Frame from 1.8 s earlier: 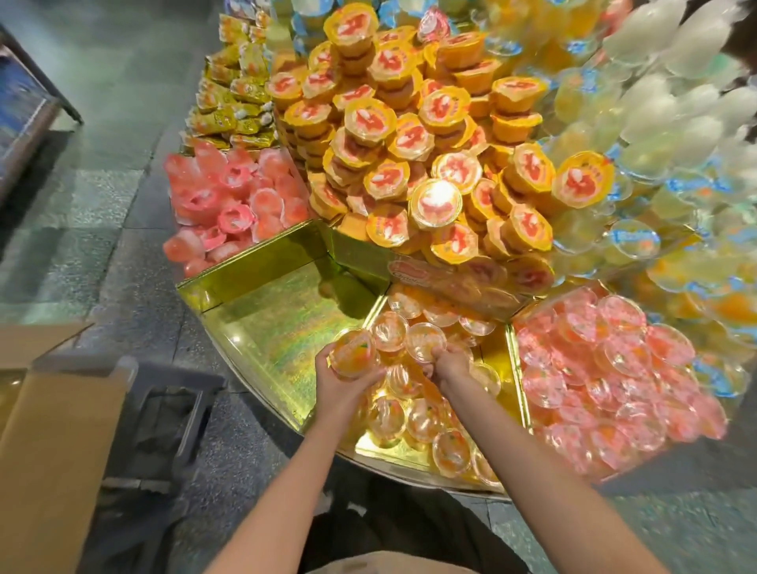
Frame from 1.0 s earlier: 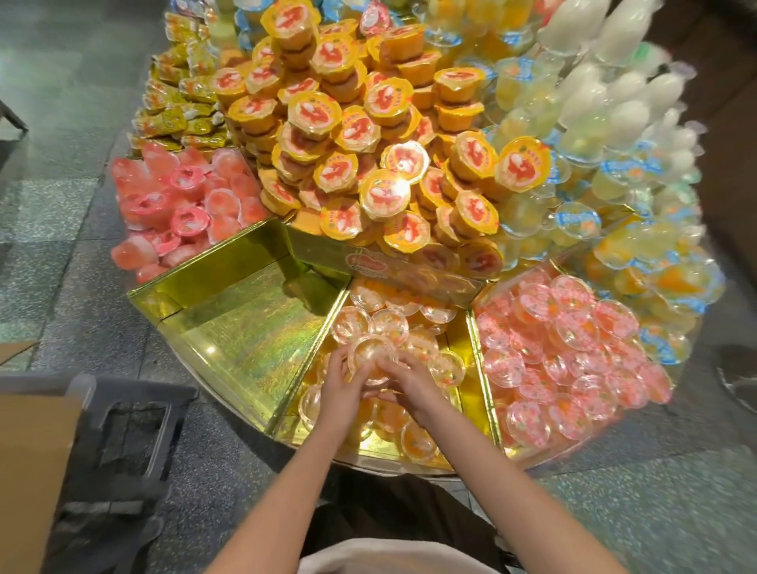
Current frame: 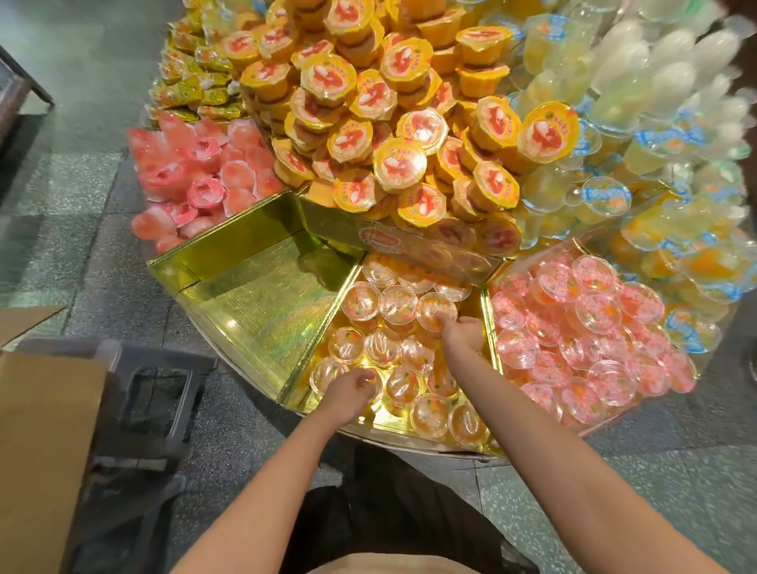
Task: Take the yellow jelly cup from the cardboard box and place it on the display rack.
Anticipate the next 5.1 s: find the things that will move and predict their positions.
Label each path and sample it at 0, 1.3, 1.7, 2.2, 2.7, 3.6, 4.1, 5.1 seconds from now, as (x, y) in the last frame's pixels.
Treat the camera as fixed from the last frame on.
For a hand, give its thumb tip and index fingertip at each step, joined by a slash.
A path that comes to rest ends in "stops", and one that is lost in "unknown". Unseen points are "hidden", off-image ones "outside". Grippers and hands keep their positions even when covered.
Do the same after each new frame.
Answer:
left hand: (373, 383)/(374, 373) outside outside outside outside outside outside outside
right hand: (438, 312)/(456, 322) outside outside outside outside outside outside outside

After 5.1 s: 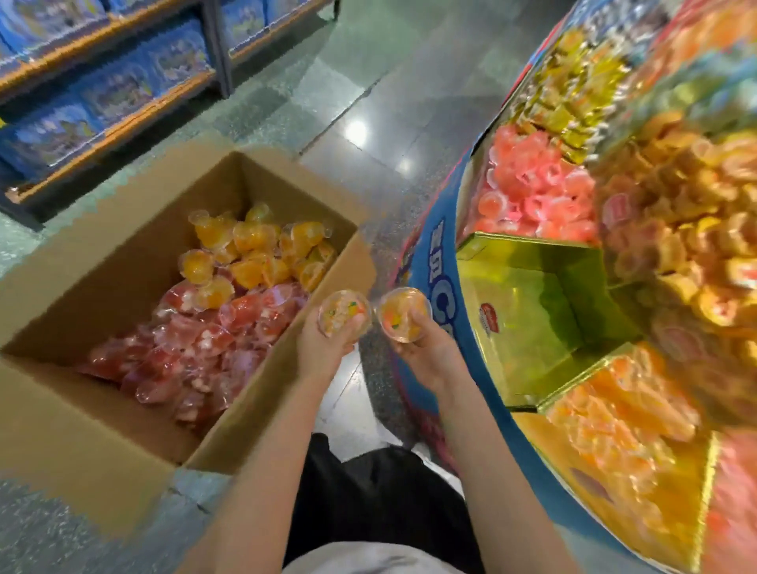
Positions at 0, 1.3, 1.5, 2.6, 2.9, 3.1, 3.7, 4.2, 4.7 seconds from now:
yellow jelly cup: (344, 315) (602, 393) (603, 393) (625, 399) stops
yellow jelly cup: (403, 315) (649, 446) (638, 435) (654, 424) stops
left hand: (361, 319)/(341, 306) (622, 404)/(576, 384) (619, 402)/(575, 386) (596, 397)/(585, 393) (506, 364)/(503, 359) (412, 354)/(412, 349) (281, 345)/(277, 333) (279, 297)/(277, 292) (278, 280)/(279, 281)
right hand: (409, 309)/(395, 310) (659, 449)/(648, 453) (646, 436)/(635, 442) (650, 403)/(639, 383) (556, 350)/(541, 339) (469, 325)/(457, 323) (348, 291)/(333, 287) (328, 247)/(313, 230) (319, 232)/(302, 210)

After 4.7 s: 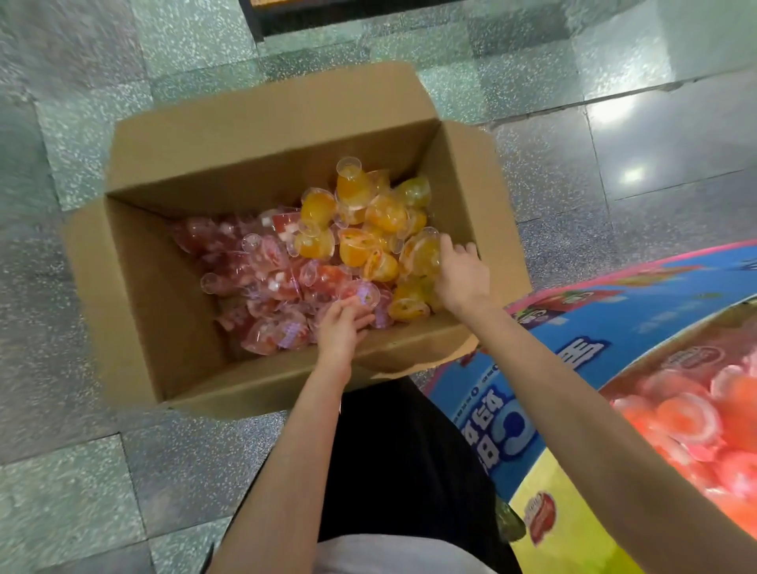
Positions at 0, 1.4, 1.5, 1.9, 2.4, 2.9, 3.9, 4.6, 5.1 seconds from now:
yellow jelly cup: (423, 254) (322, 306) (324, 305) (389, 353) outside outside outside outside outside
yellow jelly cup: (410, 304) (396, 281) (395, 295) (451, 418) outside outside outside outside outside
left hand: (356, 304)/(359, 299) (336, 295)/(307, 290) (328, 296)/(312, 291) (377, 376)/(373, 346) outside outside outside outside outside
right hand: (442, 274)/(446, 236) (406, 282)/(413, 275) (406, 297)/(410, 288) (454, 431)/(462, 405) outside outside outside outside outside

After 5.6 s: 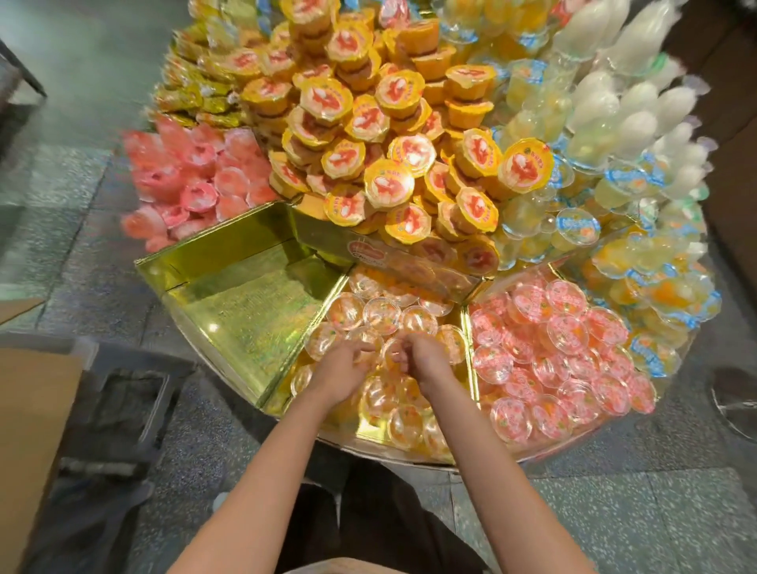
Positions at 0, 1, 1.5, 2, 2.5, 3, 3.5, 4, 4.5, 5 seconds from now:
yellow jelly cup: hidden hidden outside outside outside outside outside outside outside (177, 381)
yellow jelly cup: hidden hidden hidden hidden outside outside outside outside outside (214, 384)
left hand: (367, 363)/(375, 349) outside outside outside outside outside outside outside outside (179, 383)/(174, 383)
right hand: (405, 342)/(393, 338) outside outside outside outside outside outside outside outside (251, 377)/(262, 384)

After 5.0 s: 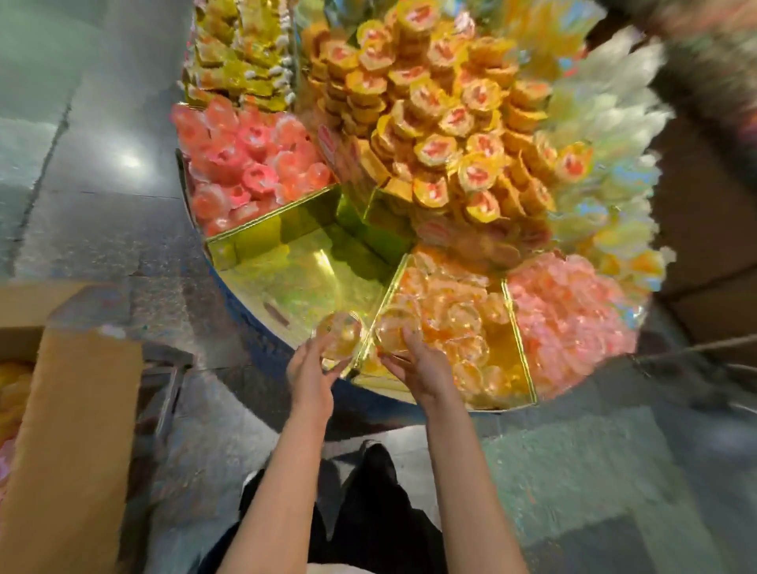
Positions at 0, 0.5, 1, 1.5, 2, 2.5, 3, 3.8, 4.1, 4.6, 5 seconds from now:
yellow jelly cup: (339, 336) (451, 339) (454, 338) (444, 340) (401, 337) (394, 339) (403, 336) stops
yellow jelly cup: (396, 331) (509, 333) (494, 333) stops
left hand: (332, 339)/(333, 339) (452, 338)/(437, 335) (455, 337)/(440, 335) (442, 341)/(431, 336) (403, 331)/(385, 334) (374, 364)/(363, 356) (315, 374)/(312, 361) outside outside outside outside
right hand: (401, 330)/(394, 339) (502, 334)/(501, 345) (491, 330)/(491, 342) (487, 315)/(485, 328) (407, 335)/(406, 345) (400, 329)/(408, 335) (363, 341)/(349, 345) outside outside outside outside

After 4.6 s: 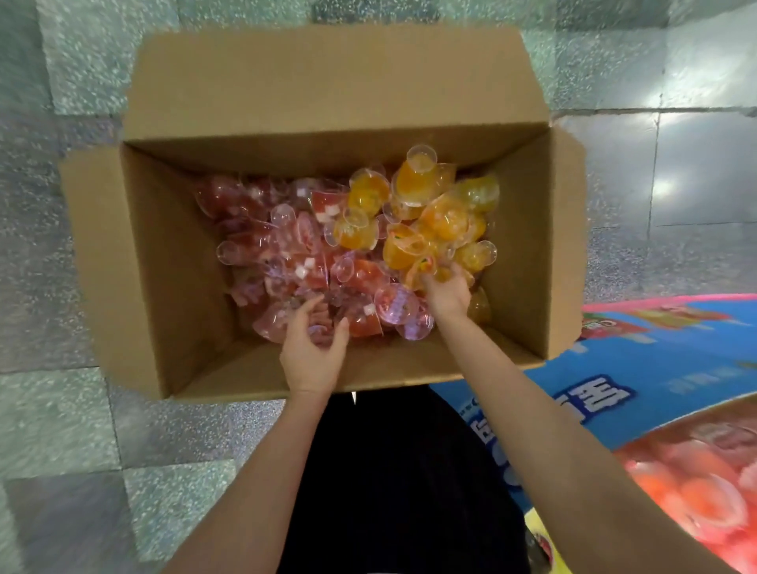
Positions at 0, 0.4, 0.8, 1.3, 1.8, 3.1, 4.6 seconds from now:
yellow jelly cup: (426, 273) (388, 313) (345, 317) (347, 317) (394, 408) outside outside
yellow jelly cup: (405, 246) (405, 246) (403, 245) (417, 254) (470, 408) outside outside
left hand: (343, 322)/(323, 299) (385, 353)/(341, 291) (375, 335)/(337, 301) (375, 334)/(336, 299) (419, 437)/(381, 376) outside outside
right hand: (425, 272)/(441, 258) (399, 315)/(400, 293) (414, 245)/(421, 261) (409, 257)/(405, 258) (460, 448)/(450, 413) outside outside

